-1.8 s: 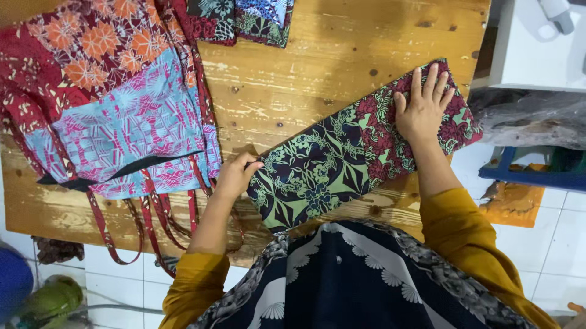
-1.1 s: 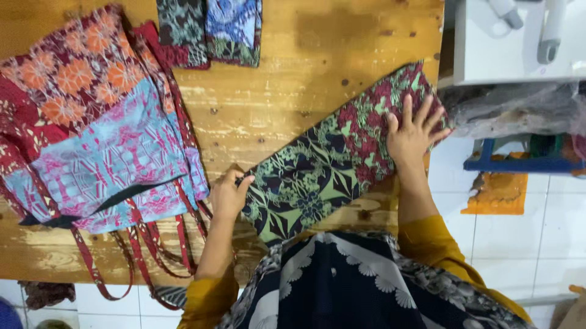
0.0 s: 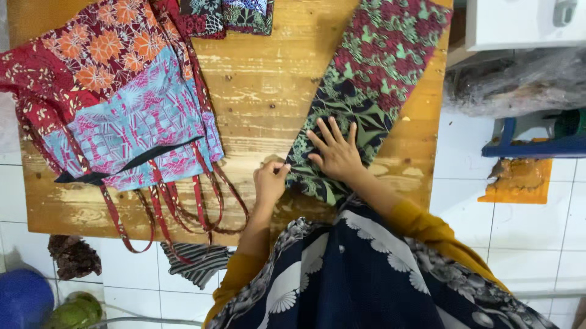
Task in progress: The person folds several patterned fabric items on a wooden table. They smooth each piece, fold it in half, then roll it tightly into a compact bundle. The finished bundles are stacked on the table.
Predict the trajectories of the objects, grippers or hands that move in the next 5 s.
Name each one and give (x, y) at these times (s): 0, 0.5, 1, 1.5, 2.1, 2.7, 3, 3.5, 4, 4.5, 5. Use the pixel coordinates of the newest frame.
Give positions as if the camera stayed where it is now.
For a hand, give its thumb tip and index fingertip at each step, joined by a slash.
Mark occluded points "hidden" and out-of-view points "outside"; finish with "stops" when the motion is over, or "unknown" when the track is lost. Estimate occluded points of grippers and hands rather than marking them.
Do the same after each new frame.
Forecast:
green, maroon and blue batik fabric bag: (366, 99) (345, 98) (332, 118) (339, 99) (339, 99) (343, 98) (345, 107) (339, 106) (343, 97) stops
left hand: (289, 164)/(283, 165) (287, 169)/(278, 173) (321, 172)/(310, 147) (326, 179)/(318, 153) (325, 178)/(317, 152) (289, 173)/(278, 162) (288, 167)/(295, 160) (304, 179)/(296, 142) (308, 165)/(300, 151) (302, 155)/(300, 151) (304, 151)/(299, 148)
right hand: (309, 154)/(309, 128) (307, 201)/(301, 176) (322, 172)/(320, 152) (315, 34)/(324, 10) (346, 61)/(360, 35) (349, 194)/(331, 186) (358, 192)/(341, 177) (361, 161)/(355, 156) (362, 157)/(369, 156) (367, 147)/(372, 148) (370, 143)/(375, 145)

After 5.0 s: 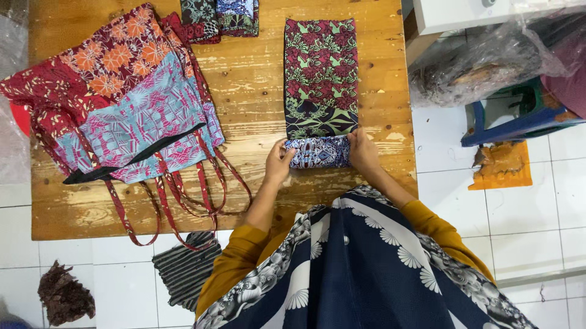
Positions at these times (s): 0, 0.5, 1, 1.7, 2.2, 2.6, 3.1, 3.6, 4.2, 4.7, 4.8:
green, maroon and blue batik fabric bag: (320, 94) (317, 98) (310, 96) (316, 93) (318, 97) (320, 101) (318, 101) (322, 109) (319, 112) (322, 125) (324, 124)
left hand: (294, 150)/(289, 149) (296, 144)/(286, 150) (296, 149)/(280, 144) (296, 163)/(299, 142) (295, 150)/(290, 135) (296, 149)/(283, 137) (299, 159)/(316, 136) (313, 135)/(333, 118) (309, 147)/(337, 105) (310, 145)/(311, 131) (312, 144)/(307, 133)
right hand: (350, 134)/(355, 136) (342, 145)/(345, 135) (336, 167)/(324, 144) (357, 154)/(352, 133) (352, 137)/(357, 134) (350, 135)/(358, 134) (333, 147)/(334, 122) (346, 118)/(341, 111) (335, 73)/(326, 65) (343, 115)/(323, 105) (345, 116)/(327, 107)

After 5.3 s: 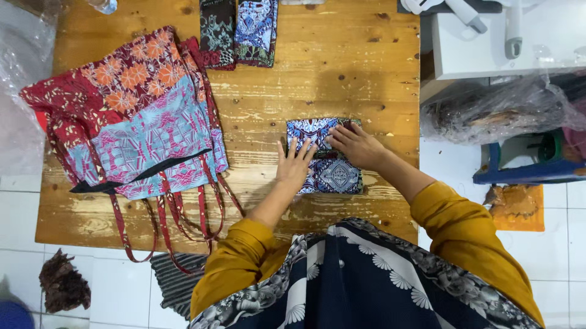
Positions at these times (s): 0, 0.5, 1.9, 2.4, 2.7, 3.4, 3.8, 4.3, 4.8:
green, maroon and blue batik fabric bag: (324, 156) (325, 152) (328, 176) (325, 177) (328, 178) (328, 188) (323, 188) (327, 184) (333, 192)
left hand: (310, 170)/(315, 145) (313, 170)/(316, 146) (303, 178)/(294, 165) (301, 189)/(285, 166) (323, 185)/(325, 164) (310, 189)/(304, 164) (296, 207)/(304, 200) (310, 180)/(308, 162) (318, 191)/(313, 179)
right hand: (345, 149)/(329, 134) (345, 146)/(336, 112) (346, 201)/(341, 182) (348, 199)/(339, 185) (343, 200)/(340, 183) (359, 187)/(354, 165) (355, 193)/(348, 188) (351, 200)/(351, 191) (352, 201)/(354, 193)

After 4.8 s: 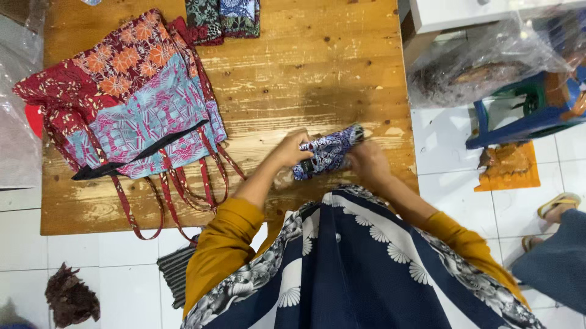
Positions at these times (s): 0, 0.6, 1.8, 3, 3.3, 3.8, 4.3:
green, maroon and blue batik fabric bag: (328, 152) (313, 162) (255, 78) (277, 57) (277, 0) (266, 13) (255, 0)
blue and white folded batik bundle: (240, 16) (240, 16) (240, 16) (234, 95) (234, 98) (221, 98) (223, 86)
left hand: (313, 154)/(306, 144) (302, 140)/(301, 123) (254, 114)/(253, 101) (244, 124)/(241, 114) (243, 124)/(240, 113) (235, 131)/(233, 121) (237, 123)/(232, 111)
right hand: (347, 157)/(347, 149) (332, 163)/(328, 142) (261, 65)/(260, 65) (290, 65)/(289, 59) (290, 20)/outside (254, 37)/(258, 32) (239, 26)/outside

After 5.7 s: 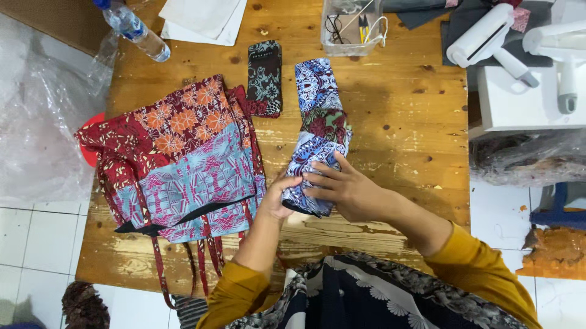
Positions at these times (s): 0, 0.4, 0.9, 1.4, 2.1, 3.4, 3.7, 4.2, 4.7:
blue and white folded batik bundle: (317, 163) (335, 125) (317, 92) (329, 90) (337, 99) (316, 91) (317, 87) (315, 85) (298, 81)
left hand: (297, 177)/(305, 161) (328, 153)/(310, 127) (315, 123)/(304, 107) (297, 117)/(293, 105) (334, 129)/(338, 125) (326, 120)/(307, 88) (322, 117)/(309, 94) (308, 112)/(306, 91) (311, 117)/(305, 99)
right hand: (341, 202)/(314, 194) (344, 106)/(346, 100) (325, 75)/(334, 68) (339, 72)/(335, 75) (338, 96)/(323, 94) (318, 89)/(313, 68) (312, 83)/(310, 62) (319, 97)/(331, 76) (292, 73)/(287, 57)

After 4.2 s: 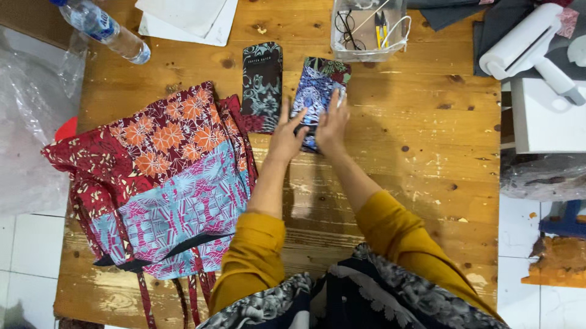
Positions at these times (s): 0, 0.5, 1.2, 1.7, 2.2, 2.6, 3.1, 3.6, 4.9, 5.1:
blue and white folded batik bundle: (320, 103) (300, 99) (293, 116) (293, 116) (293, 116) (293, 116) (293, 116) (293, 116) hidden hidden
red, orange and light blue tote bag: (151, 175) (151, 175) (151, 175) (151, 175) (166, 185) (134, 214) (91, 243) (132, 254) (351, 212) (349, 195)
left hand: (310, 130)/(308, 107) (314, 135)/(307, 115) (313, 181)/(308, 157) (223, 266)/(217, 252) (187, 254)/(193, 244) (192, 249)/(211, 244) (133, 256)/(152, 241) (131, 272)/(114, 254) (268, 248)/(264, 239) (266, 242)/(254, 232)
right hand: (322, 110)/(338, 88) (293, 86)/(287, 67) (342, 153)/(339, 143) (308, 227)/(305, 220) (261, 196)/(271, 192) (221, 209)/(223, 199) (154, 270)/(155, 223) (277, 270)/(275, 250) (446, 275)/(451, 249) (439, 262)/(446, 241)

